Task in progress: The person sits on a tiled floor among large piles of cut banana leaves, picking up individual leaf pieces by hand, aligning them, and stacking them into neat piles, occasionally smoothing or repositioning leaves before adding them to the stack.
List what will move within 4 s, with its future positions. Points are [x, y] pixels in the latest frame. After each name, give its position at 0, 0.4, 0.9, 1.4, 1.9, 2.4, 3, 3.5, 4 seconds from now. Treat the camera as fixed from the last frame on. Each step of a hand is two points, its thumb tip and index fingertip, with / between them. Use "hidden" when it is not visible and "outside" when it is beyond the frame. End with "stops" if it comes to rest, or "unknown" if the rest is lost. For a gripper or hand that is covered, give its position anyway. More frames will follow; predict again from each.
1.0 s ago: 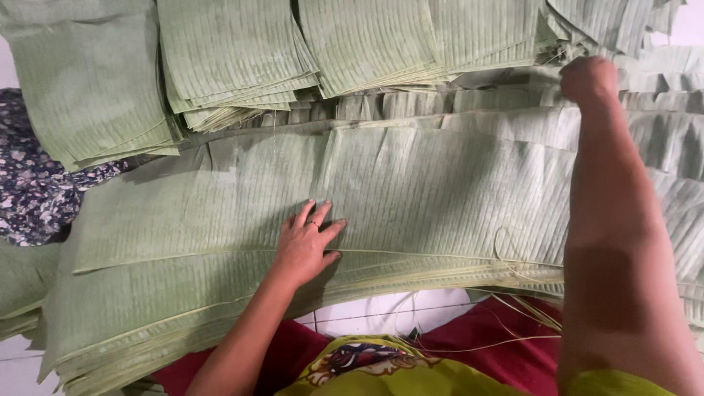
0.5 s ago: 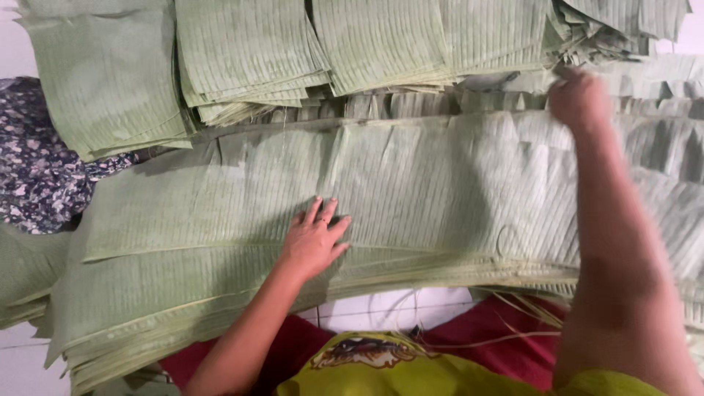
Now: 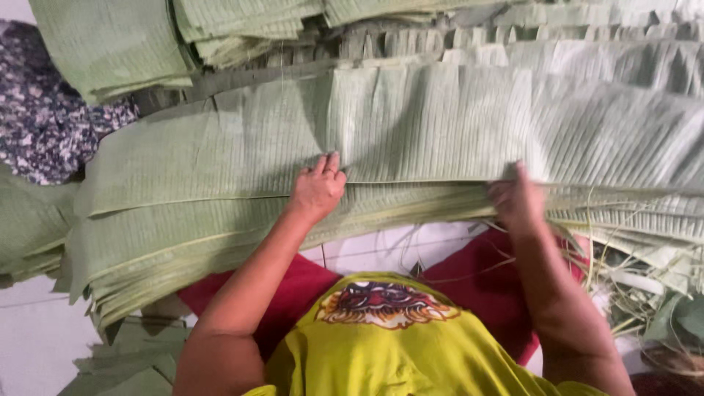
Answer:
long banana leaf half: [418, 126] [415, 123] [456, 99] [529, 84] [478, 86] [472, 91] [506, 88] [545, 118] [538, 95]
long banana leaf half: hidden hidden hidden [484, 158] [496, 155] [496, 155] [503, 158] [429, 124] [429, 124]
left hand: [341, 182]/[335, 177] [355, 191]/[354, 181] [346, 201]/[344, 174] [367, 175]/[368, 163] [319, 193]/[318, 190] [324, 191]/[329, 176] [366, 173]/[371, 158] [375, 165]/[380, 140] [373, 185]/[371, 163]
right hand: [520, 161]/[503, 169] [519, 173]/[520, 165] [591, 124]/[585, 137] [461, 171]/[450, 166] [466, 137]/[463, 141] [384, 163]/[385, 169] [415, 166]/[412, 167] [557, 212]/[556, 200] [448, 184]/[447, 188]

